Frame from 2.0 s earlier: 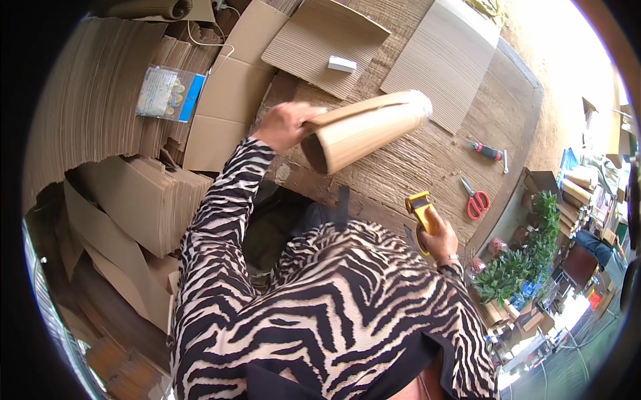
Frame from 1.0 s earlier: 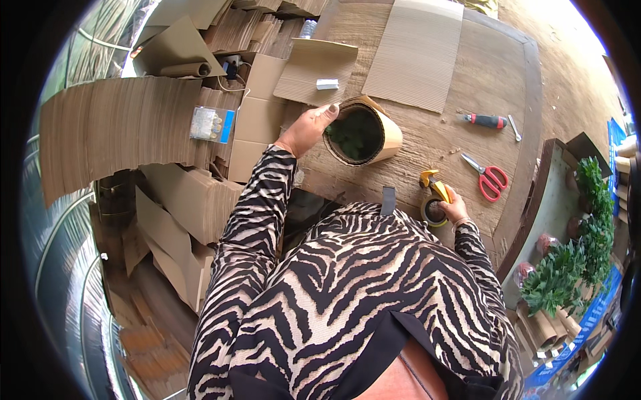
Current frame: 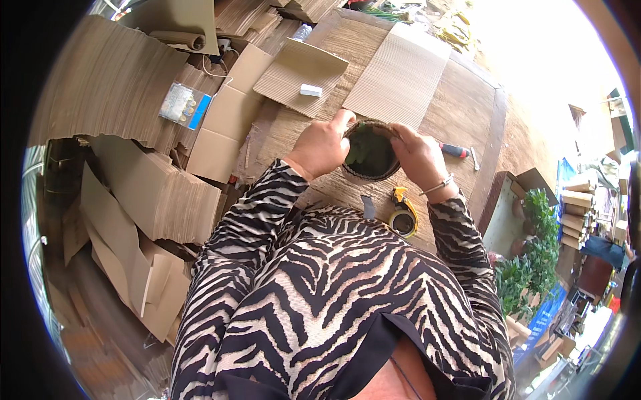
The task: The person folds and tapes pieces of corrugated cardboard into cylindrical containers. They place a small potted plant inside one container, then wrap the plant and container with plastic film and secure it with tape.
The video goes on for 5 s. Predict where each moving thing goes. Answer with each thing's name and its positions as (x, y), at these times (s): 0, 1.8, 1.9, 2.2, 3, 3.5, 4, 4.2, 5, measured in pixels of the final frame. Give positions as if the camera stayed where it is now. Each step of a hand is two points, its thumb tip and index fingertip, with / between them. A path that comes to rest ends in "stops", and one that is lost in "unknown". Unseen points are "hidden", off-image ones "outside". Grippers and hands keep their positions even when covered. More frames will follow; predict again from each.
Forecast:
rolled cardboard tube with plant: (370, 150) (365, 164) (365, 164) (363, 166) (366, 171) (367, 166) (356, 171) (351, 193) (354, 205)
yellow tape dispenser: (403, 213) (403, 213) (403, 213) (403, 213) (403, 213) (403, 213) (401, 213) (398, 214) (397, 189)
left hand: (343, 137)/(349, 118) (348, 166)/(351, 154) (348, 166)/(350, 154) (354, 170)/(351, 154) (357, 174)/(359, 156) (352, 147)/(360, 128) (357, 146)/(363, 137) (333, 176)/(348, 163) (363, 155)/(372, 168)
right hand: (393, 140)/(391, 127) (377, 168)/(374, 157) (376, 168)/(370, 157) (374, 163)/(361, 150) (364, 158)/(362, 152) (417, 180)/(421, 165) (403, 227)/(415, 212) (403, 221)/(411, 212) (401, 211)/(410, 177)

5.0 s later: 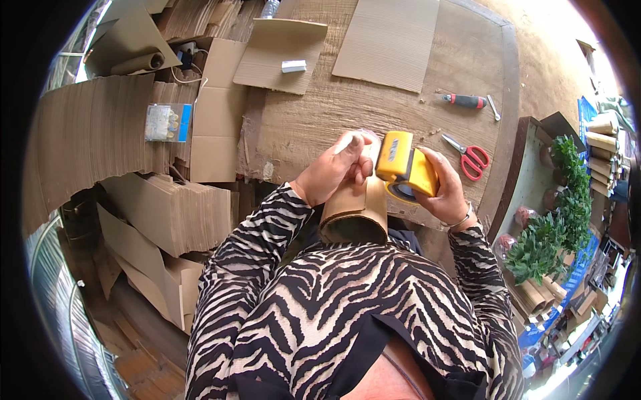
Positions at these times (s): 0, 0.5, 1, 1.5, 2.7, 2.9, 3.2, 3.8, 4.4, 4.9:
rolled cardboard tube with plant: (357, 203) (357, 203) (358, 183) (345, 197) (313, 179) (308, 187) (321, 182) (309, 198) (308, 197) (287, 200)
yellow tape dispenser: (406, 168) (399, 191) (399, 191) (384, 181) (371, 193) (356, 156) (357, 164) (374, 196) (371, 189) (424, 165)
left hand: (356, 136)/(373, 147) (295, 159)/(289, 149) (344, 199)/(345, 195) (329, 219)/(319, 189) (276, 199)/(277, 181) (282, 203)/(283, 198) (291, 216)/(286, 193) (279, 240)/(278, 213) (279, 241)/(276, 218) (260, 224)/(256, 222)
right hand: (416, 190)/(420, 149) (419, 209)/(404, 166) (407, 196)/(394, 158) (396, 184)/(375, 151) (376, 191)/(346, 169) (360, 163)/(328, 143) (361, 172)/(328, 161) (379, 189)/(352, 189) (373, 178)/(344, 183) (428, 167)/(417, 146)

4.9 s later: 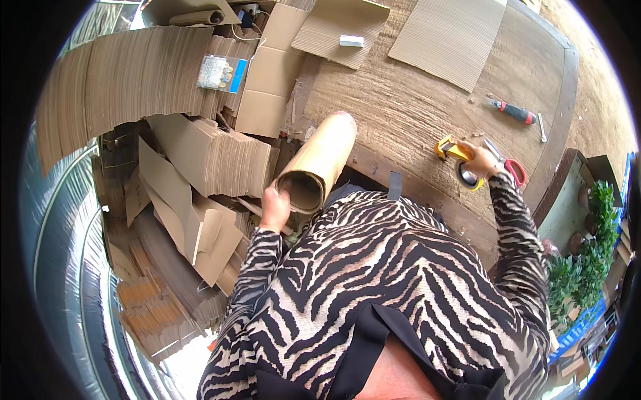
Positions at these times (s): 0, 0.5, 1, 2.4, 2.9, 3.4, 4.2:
rolled cardboard tube with plant: (317, 163) (350, 131) (357, 130) (357, 130) (357, 130) (357, 130) (364, 140)
white paper label: (352, 41) (352, 41) (352, 41) (370, 38) (315, 70) (319, 85) (377, 118)
left hand: (288, 181)/(285, 179) (307, 118)/(307, 124) (327, 85)/(332, 72) (364, 46)/(360, 41) (336, 71)/(320, 64) (323, 81)/(313, 49) (361, 131)/(365, 119)
right hand: (464, 167)/(458, 143) (381, 147)/(374, 119) (485, 117)/(485, 103) (389, 111)/(410, 90) (329, 79)/(321, 57) (338, 92)/(344, 85) (390, 136)/(391, 134)

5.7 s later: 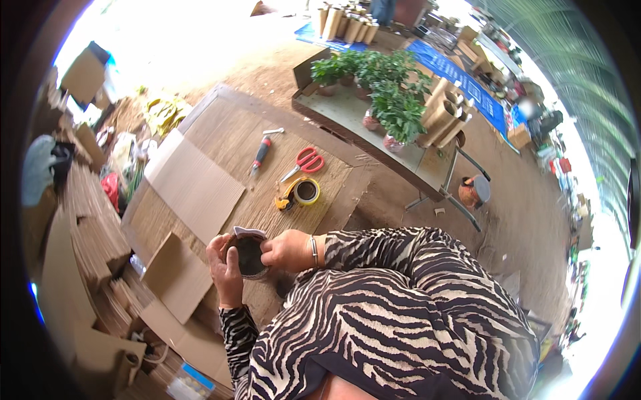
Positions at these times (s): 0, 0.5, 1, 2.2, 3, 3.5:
rolled cardboard tube with plant: (247, 255) (389, 161) (455, 134) (459, 132) hidden hidden
white paper label: (249, 232) (419, 130) (479, 128) (479, 126) hidden hidden
left hand: (232, 246)/(223, 235) (267, 211)/(262, 202) (345, 173)/(343, 163) (346, 215)/(336, 210) (218, 302)/(218, 302) (202, 284)/(200, 283)
right hand: (277, 272)/(276, 263) (402, 179)/(408, 172) (461, 135)/(464, 138) (386, 166)/(380, 160) (366, 236)/(362, 229) (373, 239)/(370, 234)

